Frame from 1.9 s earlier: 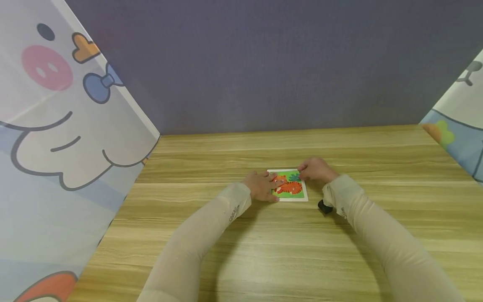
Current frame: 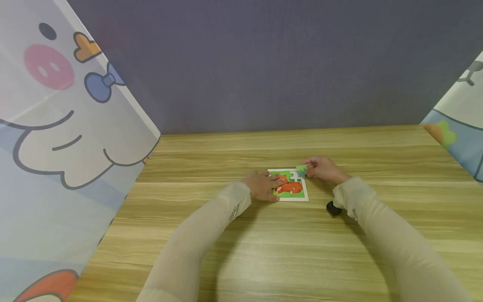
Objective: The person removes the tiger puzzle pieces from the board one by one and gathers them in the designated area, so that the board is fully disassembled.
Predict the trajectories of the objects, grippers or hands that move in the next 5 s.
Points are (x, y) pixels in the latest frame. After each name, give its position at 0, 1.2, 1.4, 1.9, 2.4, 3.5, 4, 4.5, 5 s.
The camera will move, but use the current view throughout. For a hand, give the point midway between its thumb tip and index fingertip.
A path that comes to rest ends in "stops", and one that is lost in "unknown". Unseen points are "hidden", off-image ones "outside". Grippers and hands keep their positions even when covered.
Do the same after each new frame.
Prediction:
green leafy corner puzzle piece: (301, 171) (325, 168) (330, 168) (342, 169) (354, 170) (375, 175) stops
right hand: (307, 170) (333, 166) (337, 165) (349, 166) (362, 166) (386, 172) unknown

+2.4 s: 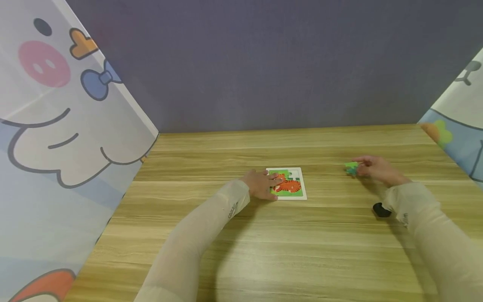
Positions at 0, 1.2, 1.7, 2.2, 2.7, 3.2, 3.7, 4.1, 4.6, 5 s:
green leafy corner puzzle piece: (352, 169) (373, 174) stops
right hand: (360, 165) (383, 171) unknown

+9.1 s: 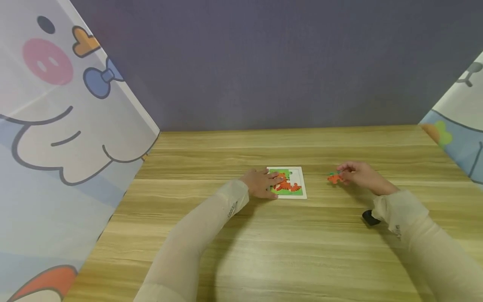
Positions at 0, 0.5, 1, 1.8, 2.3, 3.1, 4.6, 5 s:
orange tiger-back edge puzzle piece: (335, 178) (345, 179) (358, 181) (377, 184) (380, 189) (377, 191) hidden hidden
right hand: (342, 174) (354, 174) (369, 176) (385, 179) (389, 185) (388, 186) unknown

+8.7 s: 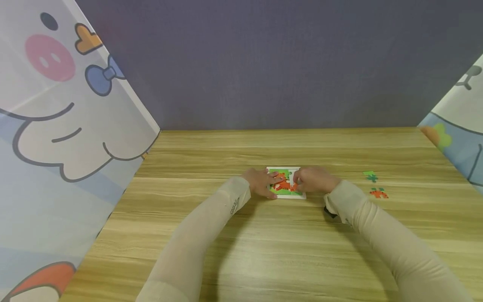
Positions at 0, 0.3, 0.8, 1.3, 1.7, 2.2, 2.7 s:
orange and green corner puzzle piece: (296, 190) (295, 189) (297, 189) (297, 187) (310, 186) (335, 186) (353, 190)
right hand: (298, 190) (298, 188) (300, 190) (297, 185) (310, 182) (334, 183) (355, 187)

